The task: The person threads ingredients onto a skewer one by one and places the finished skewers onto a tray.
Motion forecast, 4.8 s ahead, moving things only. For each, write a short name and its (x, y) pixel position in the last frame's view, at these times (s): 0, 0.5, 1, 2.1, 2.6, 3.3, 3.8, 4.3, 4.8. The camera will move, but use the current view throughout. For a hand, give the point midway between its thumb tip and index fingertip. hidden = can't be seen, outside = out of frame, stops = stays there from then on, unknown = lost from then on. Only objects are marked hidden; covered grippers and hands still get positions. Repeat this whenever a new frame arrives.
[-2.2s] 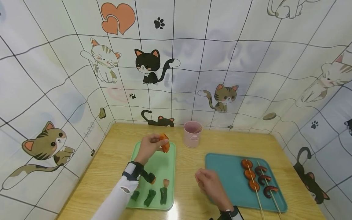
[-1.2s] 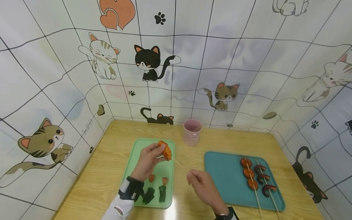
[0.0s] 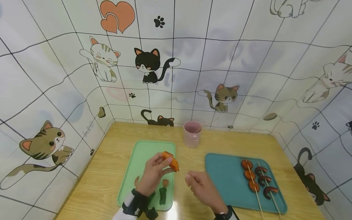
orange toy chicken wing: (172, 162) (177, 166) (181, 162) (232, 168) (237, 174) stops
thin wooden skewer: (183, 172) (185, 175) (187, 173) (234, 177) (237, 180) (240, 185) (241, 185) (241, 187) (242, 188)
left hand: (173, 158) (180, 161) (183, 161) (207, 175) (209, 176) (209, 177) (209, 178) (207, 172) (194, 139)
right hand: (190, 181) (189, 179) (191, 176) (236, 179) (242, 186) (244, 187) (244, 190) (236, 173) (214, 150)

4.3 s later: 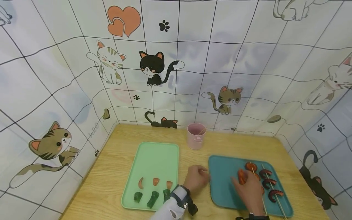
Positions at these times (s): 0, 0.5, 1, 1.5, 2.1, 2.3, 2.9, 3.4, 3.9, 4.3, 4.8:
thin wooden skewer: hidden hidden hidden hidden hidden hidden (193, 123) (183, 123) (181, 132) (184, 152) (186, 171)
left hand: (211, 174) (197, 140) (199, 127) (204, 129) (206, 130) (204, 128) (196, 116) (183, 114) (181, 129) (188, 154) (188, 169)
right hand: (240, 175) (217, 152) (204, 137) (200, 133) (201, 133) (200, 133) (199, 134) (202, 134) (204, 143) (197, 163) (194, 184)

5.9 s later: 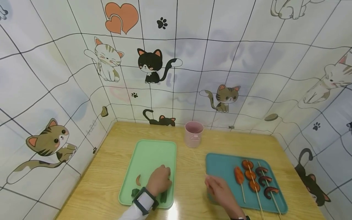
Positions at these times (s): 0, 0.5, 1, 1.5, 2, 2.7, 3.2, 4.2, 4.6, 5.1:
thin wooden skewer: (201, 165) (200, 164) (201, 163) (194, 171) (186, 173) (182, 175) (183, 173) (190, 169) stops
small pink toy meat slice: hidden hidden (171, 161) (172, 160) (176, 167) (186, 179) (187, 176) (197, 175) stops
small pink toy meat slice: (154, 178) (154, 178) (154, 178) (154, 178) (154, 178) (154, 178) hidden hidden hidden (156, 167)
left hand: (170, 180) (168, 178) (175, 161) (175, 158) (178, 166) (188, 176) (183, 174) (159, 176) (158, 178) (163, 170)
right hand: (209, 182) (210, 182) (211, 181) (207, 187) (201, 189) (193, 186) (195, 186) (204, 185) stops

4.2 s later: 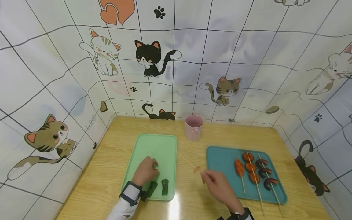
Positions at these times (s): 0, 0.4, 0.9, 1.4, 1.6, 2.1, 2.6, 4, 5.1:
thin wooden skewer: (190, 163) (192, 163) (193, 163) (187, 165) (186, 167) (183, 169) (181, 170) (187, 169) (189, 168)
small pink toy meat slice: (197, 169) (198, 170) (199, 169) (194, 171) (192, 172) (190, 174) (187, 174) (192, 173) (195, 173)
small pink toy meat slice: hidden hidden (157, 162) (166, 157) (167, 156) (169, 158) (177, 166) (185, 168) (188, 168)
left hand: (160, 170) (158, 172) (164, 164) (169, 155) (169, 155) (171, 157) (178, 165) (156, 159) (144, 172)
right hand: (205, 178) (206, 179) (207, 178) (202, 180) (200, 181) (198, 182) (196, 183) (200, 182) (202, 181)

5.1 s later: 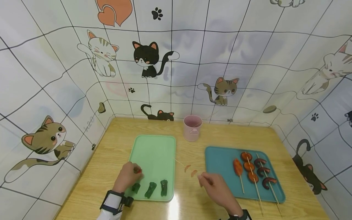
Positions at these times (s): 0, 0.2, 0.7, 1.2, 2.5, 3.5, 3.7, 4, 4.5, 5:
thin wooden skewer: (188, 168) (188, 168) (189, 167) (187, 165) (178, 170) (191, 162) (200, 159) (214, 158) (226, 163) (227, 167)
small pink toy meat slice: (194, 173) (194, 173) (194, 171) (193, 170) (183, 174) (197, 167) (203, 164) (216, 162) (228, 169) (228, 173)
small pink toy meat slice: (187, 168) (187, 168) (187, 166) (186, 165) (176, 169) (191, 160) (199, 158) (213, 156) (226, 163) (227, 167)
small pink toy meat slice: (137, 170) (137, 170) (142, 163) (152, 153) (172, 163) (184, 157) (193, 153) (209, 150) (224, 157) (225, 161)
left hand: (143, 173) (143, 173) (146, 163) (155, 155) (172, 163) (183, 164) (190, 167) (204, 171) (210, 174) (209, 172)
right hand: (201, 181) (201, 181) (202, 180) (200, 178) (191, 182) (202, 175) (209, 172) (220, 170) (234, 176) (233, 183)

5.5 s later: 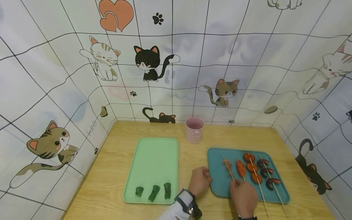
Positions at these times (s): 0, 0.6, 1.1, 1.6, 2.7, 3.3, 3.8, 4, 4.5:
thin wooden skewer: hidden hidden hidden hidden hidden hidden hidden (195, 121) (189, 114)
left hand: (213, 175) (213, 175) (210, 172) (194, 138) (203, 124) (204, 125) (202, 121) (198, 115) (188, 107)
right hand: (237, 186) (236, 186) (235, 175) (217, 147) (198, 128) stops

